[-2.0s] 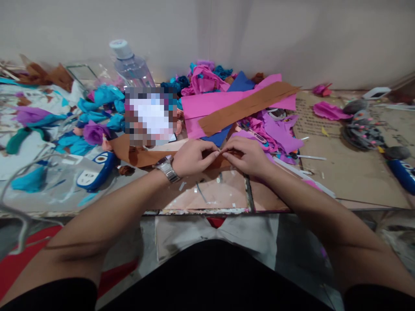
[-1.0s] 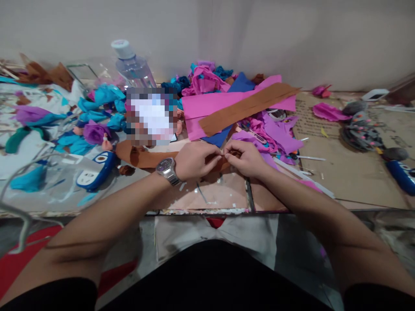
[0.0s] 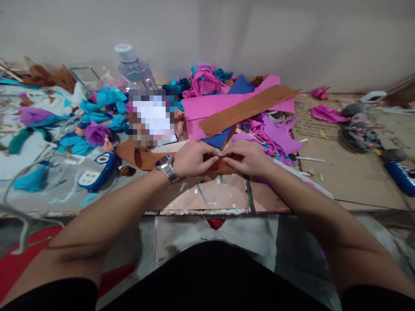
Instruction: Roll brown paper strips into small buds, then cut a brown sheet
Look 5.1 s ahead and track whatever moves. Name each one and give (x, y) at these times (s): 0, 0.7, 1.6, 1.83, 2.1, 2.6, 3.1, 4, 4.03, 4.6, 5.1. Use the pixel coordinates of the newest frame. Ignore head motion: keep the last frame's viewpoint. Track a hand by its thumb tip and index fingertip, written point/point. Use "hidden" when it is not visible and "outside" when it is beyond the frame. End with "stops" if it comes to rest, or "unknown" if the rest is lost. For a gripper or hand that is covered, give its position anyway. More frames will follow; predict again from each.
left hand: (217, 159)/(219, 161) (215, 159)/(217, 164) (206, 155)/(216, 155) (212, 162)/(218, 161) (216, 159)/(219, 163) (214, 161)/(220, 161) (211, 161)/(217, 159) (220, 155)/(216, 161) stops

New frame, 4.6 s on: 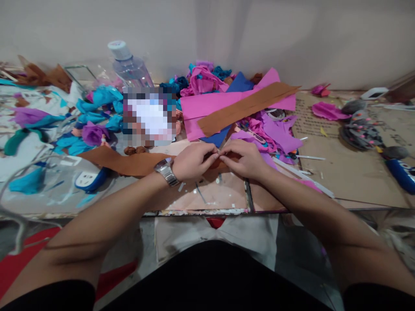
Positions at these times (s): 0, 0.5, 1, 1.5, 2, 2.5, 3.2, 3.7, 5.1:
left hand: (219, 154)/(214, 161) (221, 154)/(217, 161) (220, 156)/(218, 159) (218, 154)/(218, 159) (218, 157)/(217, 159) (220, 159)/(221, 158) (217, 154)/(217, 156) (203, 148)/(209, 148) (216, 157)/(218, 158)
right hand: (222, 157)/(220, 156) (221, 155)/(221, 156) (221, 156)/(223, 158) (223, 156)/(222, 157) (222, 156)/(222, 157) (224, 158)/(224, 161) (225, 155)/(225, 157) (229, 148)/(231, 151) (225, 157)/(220, 153)

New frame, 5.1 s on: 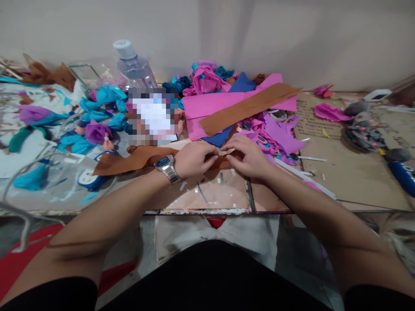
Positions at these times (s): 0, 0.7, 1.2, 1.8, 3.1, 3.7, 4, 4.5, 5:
left hand: (218, 157)/(219, 158) (218, 161)/(216, 166) (215, 160)/(215, 166) (212, 161)/(213, 167) (220, 157)/(218, 162) stops
right hand: (227, 157)/(222, 153) (221, 160)/(222, 160) (222, 159)/(220, 159) (225, 159)/(219, 159) (223, 158)/(220, 158) (223, 156)/(222, 157) (224, 157)/(224, 159) (225, 159)/(227, 163) (224, 156)/(225, 159)

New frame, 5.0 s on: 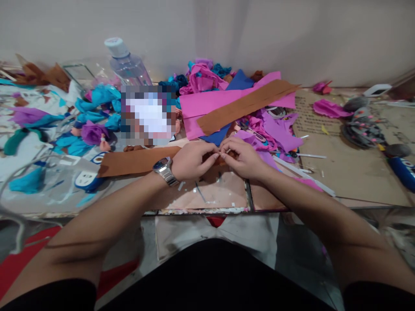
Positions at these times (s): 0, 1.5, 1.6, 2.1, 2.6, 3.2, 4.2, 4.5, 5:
brown crepe paper strip: (147, 159) (139, 160) (140, 160) (146, 159) (141, 159) stops
left hand: (218, 155)/(219, 159) (194, 141)/(201, 141) (198, 145)/(207, 143) (214, 158)/(217, 155) (207, 154)/(210, 152) (206, 154)/(208, 153) (217, 157)/(219, 158) (214, 154)/(214, 156) (213, 155)/(213, 158)
right hand: (222, 155)/(223, 158) (230, 146)/(232, 150) (228, 148)/(230, 151) (222, 153)/(224, 154) (227, 146)/(228, 148) (229, 147)/(230, 149) (222, 155)/(222, 157) (226, 154)/(226, 156) (225, 154)/(226, 155)

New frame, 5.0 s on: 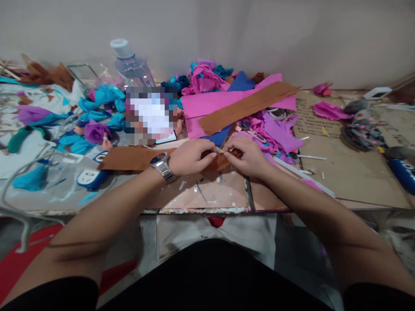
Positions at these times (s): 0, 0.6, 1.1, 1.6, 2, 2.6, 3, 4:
left hand: (215, 155)/(214, 158) (199, 142)/(203, 144) (219, 155)/(214, 161) (205, 144)/(202, 148) (212, 149)/(214, 150) (217, 159)/(214, 165) (213, 159)/(216, 166) (218, 153)/(215, 162)
right hand: (226, 154)/(227, 155) (229, 149)/(231, 152) (221, 157)/(222, 158) (234, 146)/(235, 148) (226, 150)/(227, 152) (221, 158)/(221, 158) stops

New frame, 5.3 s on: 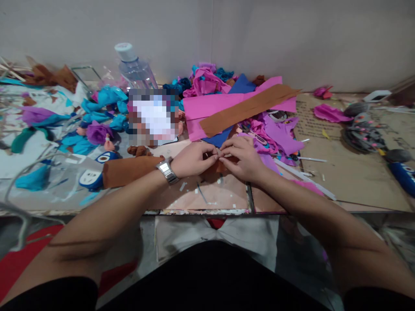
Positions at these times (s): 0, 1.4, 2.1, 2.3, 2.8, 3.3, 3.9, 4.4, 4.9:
brown crepe paper strip: (147, 166) (149, 166) (145, 167) (144, 167) (144, 167) (144, 166) (142, 171) (140, 172) (206, 175)
left hand: (219, 157)/(218, 161) (218, 158)/(221, 160) (216, 161)/(215, 162) (215, 160)/(212, 162) (206, 157)/(212, 156) (208, 156)/(213, 154) (218, 160)/(216, 164) (217, 162)/(215, 168) (218, 161)/(213, 167)

